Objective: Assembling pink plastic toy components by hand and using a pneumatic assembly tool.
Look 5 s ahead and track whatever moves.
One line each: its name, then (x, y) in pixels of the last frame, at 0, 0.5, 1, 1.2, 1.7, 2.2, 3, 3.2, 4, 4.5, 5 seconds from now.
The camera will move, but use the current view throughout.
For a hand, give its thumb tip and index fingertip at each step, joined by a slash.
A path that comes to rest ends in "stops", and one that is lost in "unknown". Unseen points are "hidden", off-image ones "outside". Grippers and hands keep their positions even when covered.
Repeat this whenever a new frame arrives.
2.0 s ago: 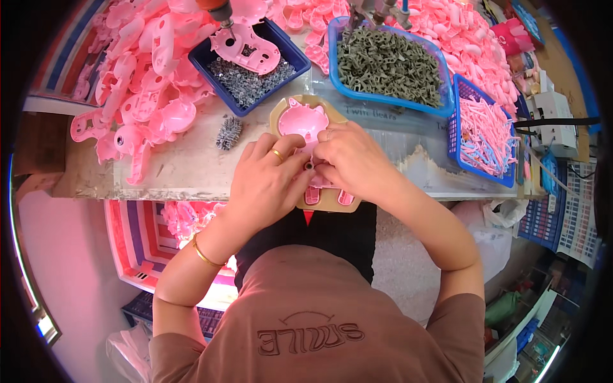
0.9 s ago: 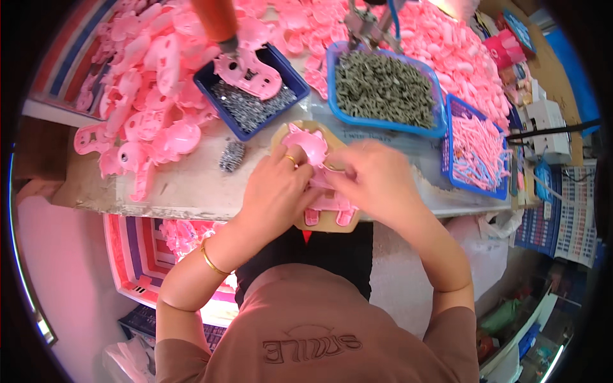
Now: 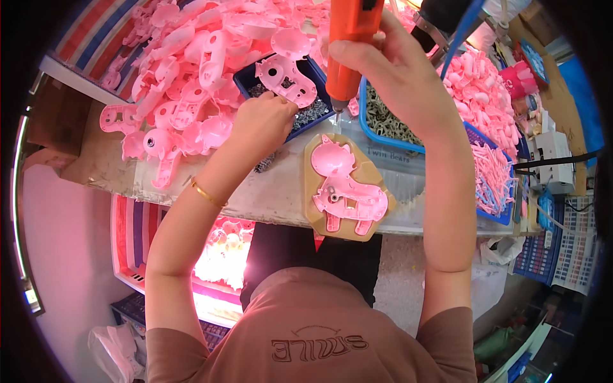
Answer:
pink toy animal body shell: (343, 189) (343, 189) (351, 196) (350, 188) (352, 189) (352, 187) (342, 186) (342, 187) (349, 192) (319, 230) hidden
orange electric screwdriver: (352, 38) (418, 78) (439, 104) (441, 135) (441, 147) (436, 140) outside stops
black pneumatic screwdriver: (441, 19) (441, 19) (441, 19) (441, 19) (441, 19) (441, 19) (423, 30) (437, 74) (440, 111) outside outside
left hand: (290, 120)/(288, 119) (341, 182)/(342, 173) (354, 203)/(354, 188) (352, 213)/(355, 198) (353, 214)/(354, 199) (353, 213)/(354, 199) (327, 206)/(329, 185) (328, 220)/(336, 200) (335, 221)/(340, 203) (280, 256)/(282, 247) (254, 258)/(257, 225)
right hand: (324, 46)/(327, 24) (357, 110)/(338, 82) (370, 153)/(366, 118) (383, 163)/(385, 141) (384, 166)/(390, 154) (378, 160)/(386, 135) unknown

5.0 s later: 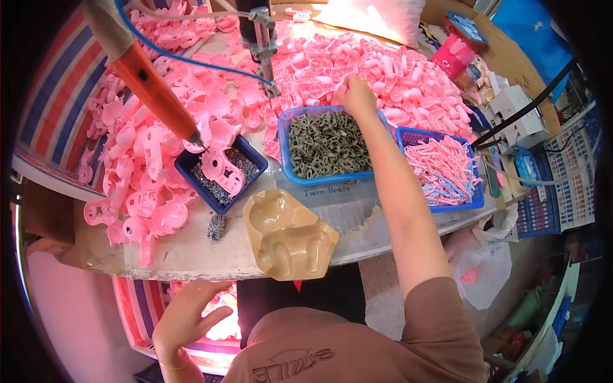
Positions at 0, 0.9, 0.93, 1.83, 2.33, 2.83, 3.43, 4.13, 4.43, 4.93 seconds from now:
pink toy animal body shell: (219, 163) (219, 163) (219, 163) (219, 163) (219, 163) (219, 163) (219, 163) (219, 163) (214, 164) (277, 235)
pink toy leg piece: hidden (327, 243) (323, 242) (301, 262) (305, 253) (304, 252) (313, 246) (314, 257) stops
pink toy leg piece: hidden hidden hidden hidden hidden (297, 118) (290, 170) (281, 256) (285, 264) (285, 264)
left hand: (226, 311)/(222, 284) (326, 253)/(330, 225) (321, 252)/(326, 228) (300, 286)/(315, 273) (303, 279)/(319, 264) (305, 279)/(319, 265) (317, 276)/(321, 264) (296, 300)/(302, 291) (287, 285)/(293, 279) (264, 277)/(265, 271)
right hand: (336, 90)/(347, 84) (330, 242)/(330, 243) (330, 232)/(330, 233) (292, 86)/(288, 82) (287, 98)/(280, 92) (286, 105)/(284, 100) (328, 137)/(326, 133) (288, 267)/(285, 253) (238, 184)/(238, 168) (316, 224)/(306, 219)

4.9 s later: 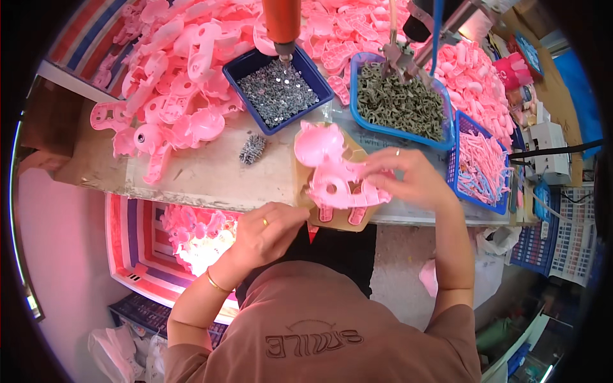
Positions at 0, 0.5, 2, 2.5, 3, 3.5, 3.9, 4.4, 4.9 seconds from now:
small gray plastic linkage: hidden hidden (397, 104) (379, 154) (364, 162) (373, 185) (367, 182) (365, 192) (340, 189)
thin pink plastic rod: hidden hidden hidden hidden hidden (489, 144) (379, 185) (371, 192) (349, 175)
left hand: (298, 220)/(307, 214) (329, 211)/(334, 174) (345, 200)/(351, 167) (365, 164)/(365, 147) (349, 155)/(351, 150) (362, 181)/(364, 174) (359, 174)/(361, 169) (356, 179)/(360, 176) (313, 161)/(316, 152)
right hand: (371, 175)/(362, 167) (366, 213)/(365, 178) (400, 108)/(393, 98) (377, 157)/(377, 143) (451, 159)/(455, 150) (487, 145)/(485, 141) (382, 195)/(376, 175) (375, 198)/(375, 185) (347, 195)/(346, 182)

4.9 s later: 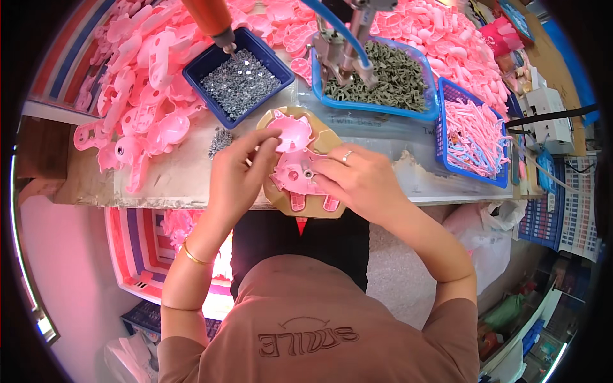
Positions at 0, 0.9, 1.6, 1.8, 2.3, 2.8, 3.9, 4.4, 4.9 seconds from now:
orange electric screwdriver: (208, 14) (208, 14) (208, 14) (208, 14) outside (329, 18) (399, 89) (396, 92) (386, 100)
pink toy animal body shell: (299, 163) (303, 162) (302, 162) (307, 164) (307, 164) (307, 164) (313, 161) stops
thin pink plastic rod: (318, 158) (311, 173) (318, 174) stops
left hand: (278, 147)/(282, 138) (294, 200)/(298, 181) (291, 192)/(290, 170) (240, 137)/(237, 124) (250, 106)/(247, 100) (296, 150)/(289, 142) (318, 192)/(325, 174) stops
right hand: (321, 179)/(316, 165) (331, 182)/(333, 171) (295, 163)/(297, 127) (150, 75)/outside (297, 54)/(300, 8) (255, 96)/(250, 67) (335, 130)/(338, 107) (335, 131)/(341, 109) (331, 139)/(339, 113)

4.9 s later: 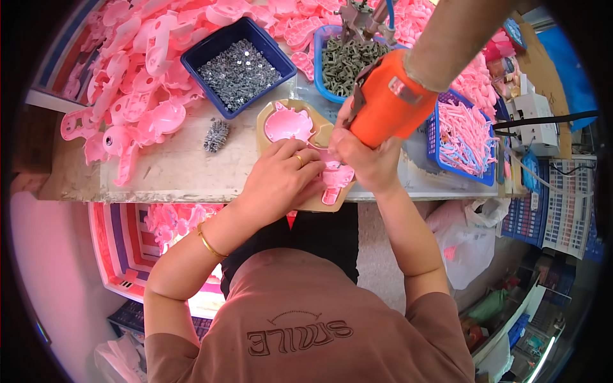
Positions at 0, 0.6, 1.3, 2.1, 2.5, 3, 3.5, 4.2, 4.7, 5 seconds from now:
orange electric screwdriver: (391, 99) outside stops
black pneumatic screwdriver: (366, 17) (366, 17) (407, 46) (417, 44) (422, 46) (401, 49) (425, 50) outside stops
pink toy leg piece: hidden hidden hidden hidden hidden hidden hidden hidden (381, 60) (378, 175)
left hand: (317, 185)/(322, 167) (297, 194)/(300, 172) (304, 194)/(312, 169) (291, 183)/(292, 160) (293, 179)/(299, 167) (308, 183)/(299, 149) (306, 190)/(298, 155) (169, 268)/(158, 231) (285, 202)/(300, 166) (339, 199)/(361, 178)
right hand: (336, 133)/(345, 108) (441, 6)/outside (372, 22)/outside (340, 41)/outside (362, 20)/outside (358, 33)/outside (373, 28)/outside (386, 36)/(387, 35) (388, 59)/(382, 60) (370, 146)/(362, 152)

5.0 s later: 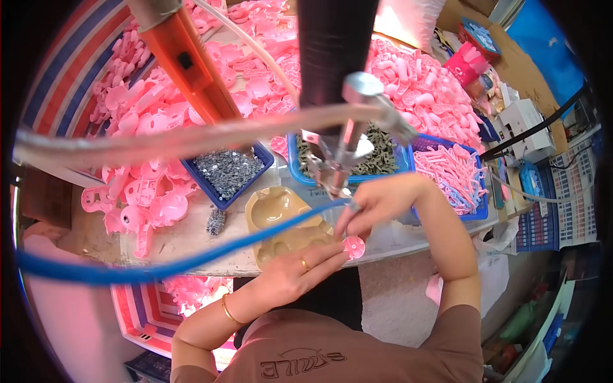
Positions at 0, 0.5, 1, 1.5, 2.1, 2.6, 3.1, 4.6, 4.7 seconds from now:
pink toy leg piece: (351, 249) (301, 257) (318, 249) (313, 270) (313, 270) (313, 270) (313, 270) hidden hidden
pink toy leg piece: hidden hidden (325, 119) (291, 265) (289, 261) (288, 265) (288, 268) hidden hidden
pink toy animal body shell: hidden hidden hidden (157, 214) (128, 225) (261, 241) (286, 237) (295, 236) (296, 236)
left hand: (325, 269)/(340, 251) (305, 279)/(311, 262) (324, 280)/(323, 258) (258, 279)/(258, 269) (114, 234)/(120, 225) (237, 248)/(245, 222) (291, 269)/(270, 223) (303, 257)/(298, 220) (302, 257)/(298, 220)
right hand: (348, 220)/(344, 225) (320, 75)/(326, 67) (338, 121)/(334, 118) (289, 253)/(280, 240) (288, 247)/(286, 242) (280, 276)/(275, 250) (317, 263)/(306, 234) (364, 157)/(368, 157) (365, 155)/(369, 155)

